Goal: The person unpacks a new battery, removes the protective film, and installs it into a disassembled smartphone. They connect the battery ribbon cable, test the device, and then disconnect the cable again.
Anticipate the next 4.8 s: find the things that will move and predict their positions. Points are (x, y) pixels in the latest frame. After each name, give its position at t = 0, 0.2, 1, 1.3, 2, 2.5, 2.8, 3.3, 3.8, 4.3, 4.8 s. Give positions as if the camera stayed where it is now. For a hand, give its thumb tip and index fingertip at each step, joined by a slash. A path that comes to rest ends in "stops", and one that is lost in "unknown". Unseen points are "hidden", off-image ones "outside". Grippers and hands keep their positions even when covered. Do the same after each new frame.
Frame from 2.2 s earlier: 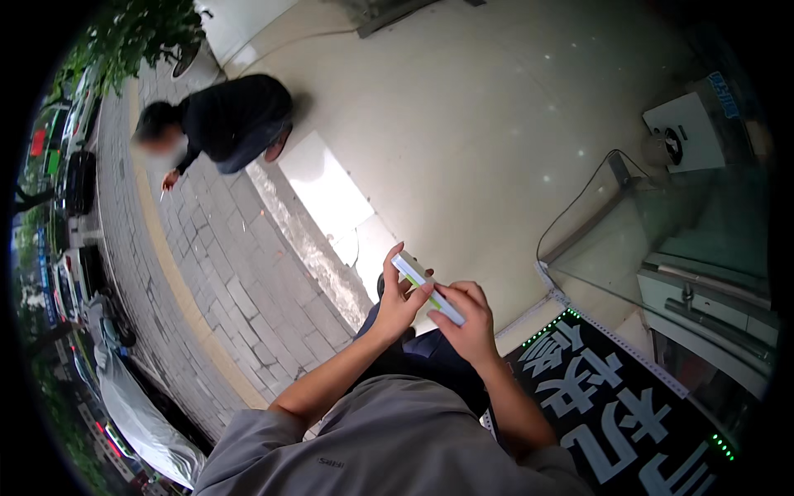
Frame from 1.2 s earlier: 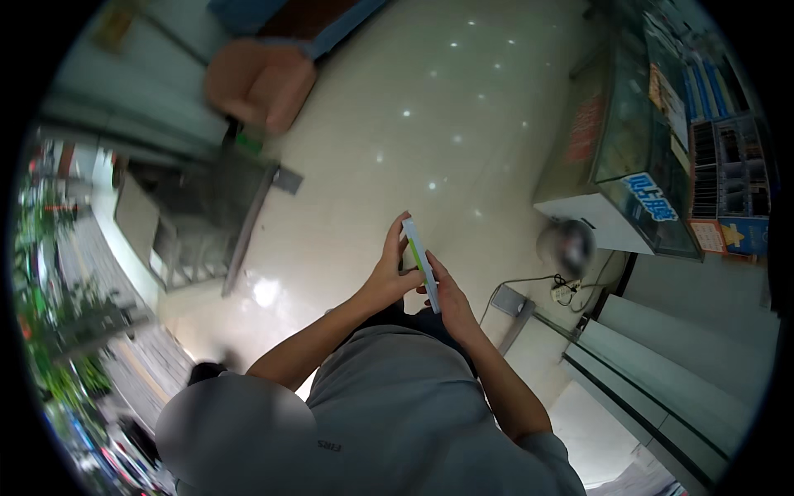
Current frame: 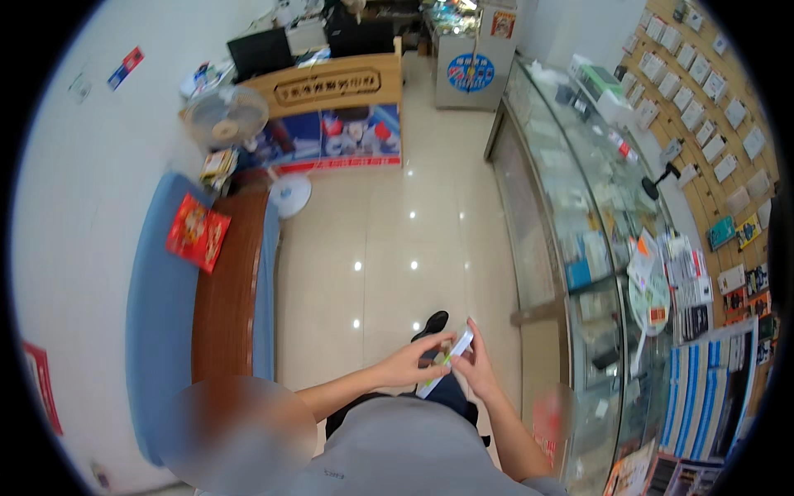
green and white battery box: (445, 363) (443, 253) (495, 89) (524, 83) (553, 97) (558, 91) (559, 93) (560, 96) (572, 91) (559, 100) (556, 101)
left hand: (445, 372)/(451, 332) (440, 256)/(450, 220) (500, 79)/(504, 95) (531, 76)/(532, 90) (564, 91)/(562, 101) (564, 89)/(570, 90) (564, 93)/(572, 91) (565, 96)/(573, 94) (579, 86)/(582, 90) (566, 98)/(570, 113) (561, 97)/(553, 97)
right hand: (448, 359)/(472, 320) (444, 248)/(459, 225) (564, 134)/(575, 135) (546, 131)/(563, 132) (563, 98)/(567, 98) (569, 86)/(573, 87) (570, 89)/(574, 89) (569, 92)/(572, 93) (549, 110)/(549, 112) (554, 89)/(574, 108) (546, 90)/(566, 113)

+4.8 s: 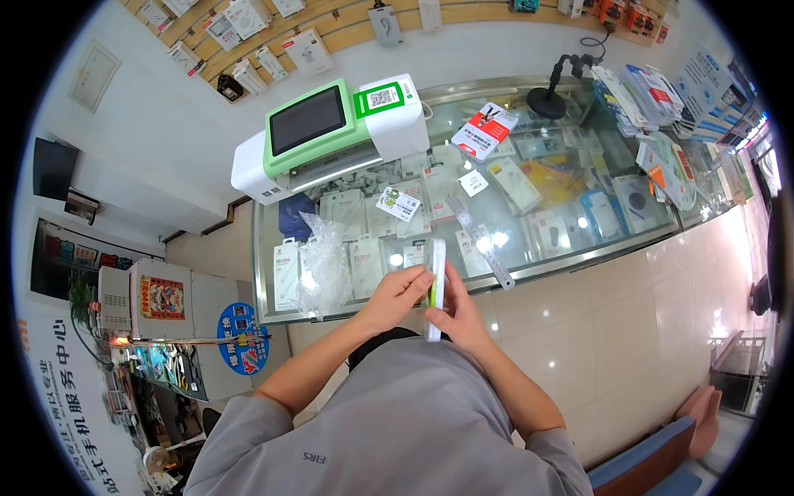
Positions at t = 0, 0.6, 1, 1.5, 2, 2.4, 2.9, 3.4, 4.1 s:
green and white battery box: (437, 290) (468, 293) (487, 307) (425, 303) (393, 320) (386, 309) (411, 297) (392, 265) (403, 272)
clear plastic shrink wrap: (433, 283) (422, 280) (360, 185) hidden hidden hidden hidden hidden hidden
left hand: (429, 278)/(422, 293) (390, 247)/(387, 263) (311, 162)/(316, 163) (385, 253)/(432, 244) (379, 271)/(421, 276) (376, 260)/(418, 272) (397, 251)/(439, 266) (359, 254)/(394, 226) (378, 260)/(412, 238)
right hand: (419, 316)/(442, 259) (477, 278)/(451, 272) (484, 303)/(483, 283) (428, 287)/(440, 276) (379, 264)/(390, 271) (373, 250)/(384, 260) (388, 234)/(405, 247) (384, 300)/(404, 227) (399, 300)/(420, 238)

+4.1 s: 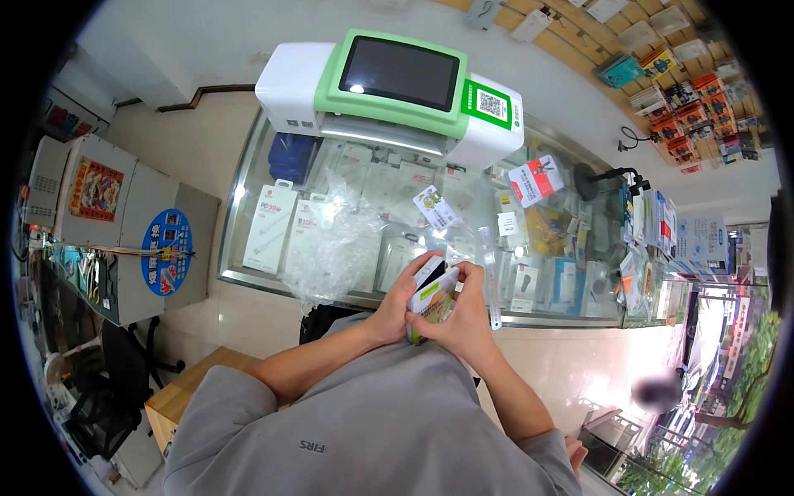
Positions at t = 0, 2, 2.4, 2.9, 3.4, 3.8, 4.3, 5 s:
green and white battery box: (433, 295) (426, 255) stops
black phone battery: hidden (434, 252) (431, 252) (433, 257) (432, 272) (318, 341) (284, 375) (316, 289)
clear plastic battery bag: hidden (429, 250) (426, 250) (429, 257) (424, 269) (309, 337) (272, 370) (311, 292)
left hand: (414, 274)/(440, 254) (412, 266)/(417, 233) (406, 268)/(414, 235) (405, 273)/(415, 238) (394, 247)/(394, 233) (271, 312)/(282, 299) (248, 337)/(250, 320) (284, 314)/(293, 297)
right hand: (411, 316)/(454, 263) (448, 275)/(455, 261) (445, 274)/(449, 262) (445, 271)/(460, 242) (443, 271)/(439, 255) (306, 311)/(300, 302) (268, 337)/(270, 333) (368, 262)/(361, 257)

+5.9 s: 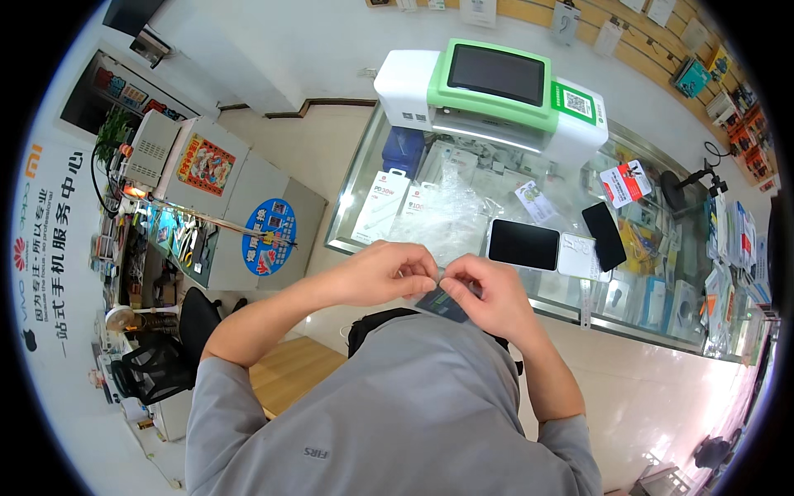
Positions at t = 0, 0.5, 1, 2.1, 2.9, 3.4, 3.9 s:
black phone battery: (444, 301) (501, 315) (533, 252) (561, 252) (220, 291) (189, 280) (168, 259)
clear plastic battery bag: (442, 296) (501, 316) (521, 272) (516, 243) hidden hidden hidden
clear protective film with white strips: hidden hidden hidden hidden (220, 291) (187, 271) (168, 259)
left hand: (430, 283)/(428, 284) (465, 305)/(463, 303) (497, 240)/(496, 212) (510, 244)/(512, 213) (225, 300)/(210, 282) (191, 287)/(189, 284) (171, 259)/(178, 254)
right hand: (445, 286)/(447, 280) (487, 269)/(482, 279) (561, 241)/(558, 232) (568, 264)/(571, 255) (228, 277)/(215, 282) (190, 275)/(188, 271) (164, 256)/(159, 253)

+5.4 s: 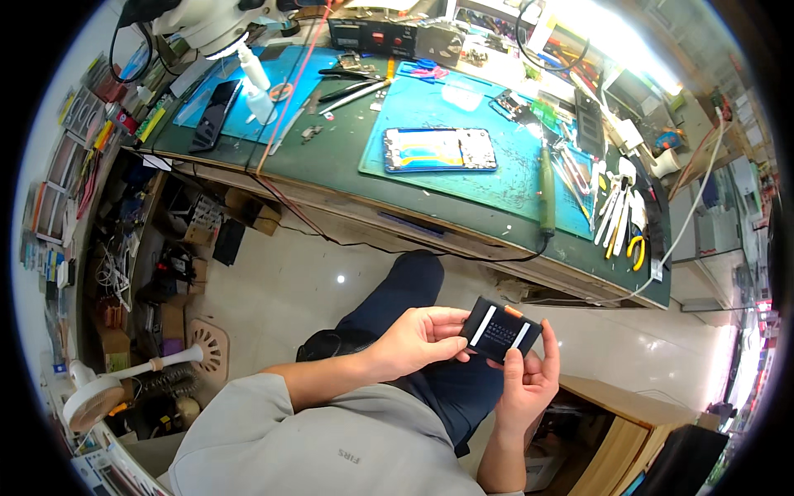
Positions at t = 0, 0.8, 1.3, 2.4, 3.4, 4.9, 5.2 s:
black phone battery: (500, 332) (469, 304) (484, 289) (505, 328) (488, 318) (475, 318) (474, 323)
clear protective film with white strips: (500, 332) (469, 304) (484, 289) (505, 328) (488, 318) (476, 317) (471, 317)
left hand: (465, 343)/(481, 319) (436, 314)/(452, 292) (447, 295)/(463, 274) (461, 332)/(473, 326) (454, 327)/(483, 303) (461, 322)/(481, 294) (461, 314)/(470, 273)
right hand: (513, 352)/(544, 319) (484, 323)/(514, 289) (494, 308)/(527, 277) (503, 353)/(543, 303) (488, 330)/(512, 293) (471, 332)/(495, 298) (469, 339)/(505, 296)

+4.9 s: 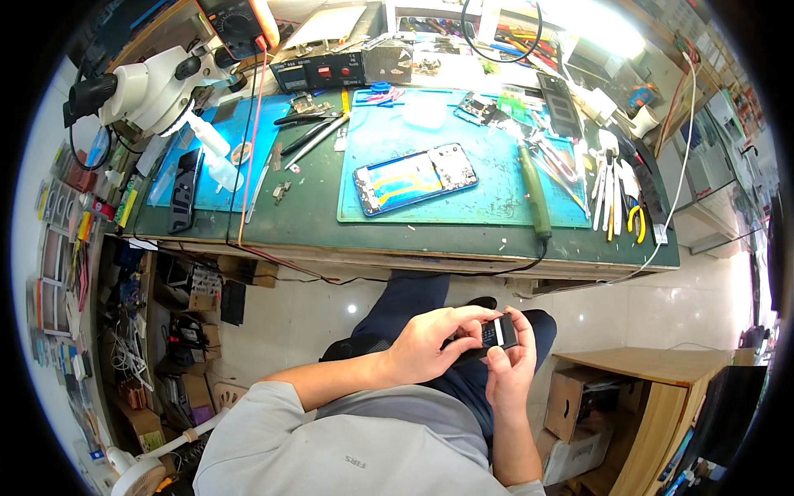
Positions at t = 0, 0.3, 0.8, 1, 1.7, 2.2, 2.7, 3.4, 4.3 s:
black phone battery: (491, 335) (491, 341) (496, 342) (492, 341) (492, 344) (483, 354) (483, 349) (487, 344) (490, 338)
clear protective film with white strips: (491, 334) (487, 336) (494, 335) (498, 333) (493, 337) (484, 349) (469, 329) hidden hidden
left hand: (478, 342)/(492, 312) (476, 335)/(477, 293) (475, 354)/(494, 303) (468, 343)/(490, 329) (466, 359)/(493, 312) (464, 349)/(497, 330) (451, 319)/(475, 316) (463, 327)/(473, 318) (488, 342)/(491, 329)
right hand: (490, 350)/(507, 308) (489, 358)/(516, 306) (509, 354)/(518, 302) (497, 345)/(508, 305) (519, 336)/(492, 305) (472, 367)/(472, 320) (486, 354)/(479, 315) (478, 362)/(486, 307) (461, 355)/(503, 307)

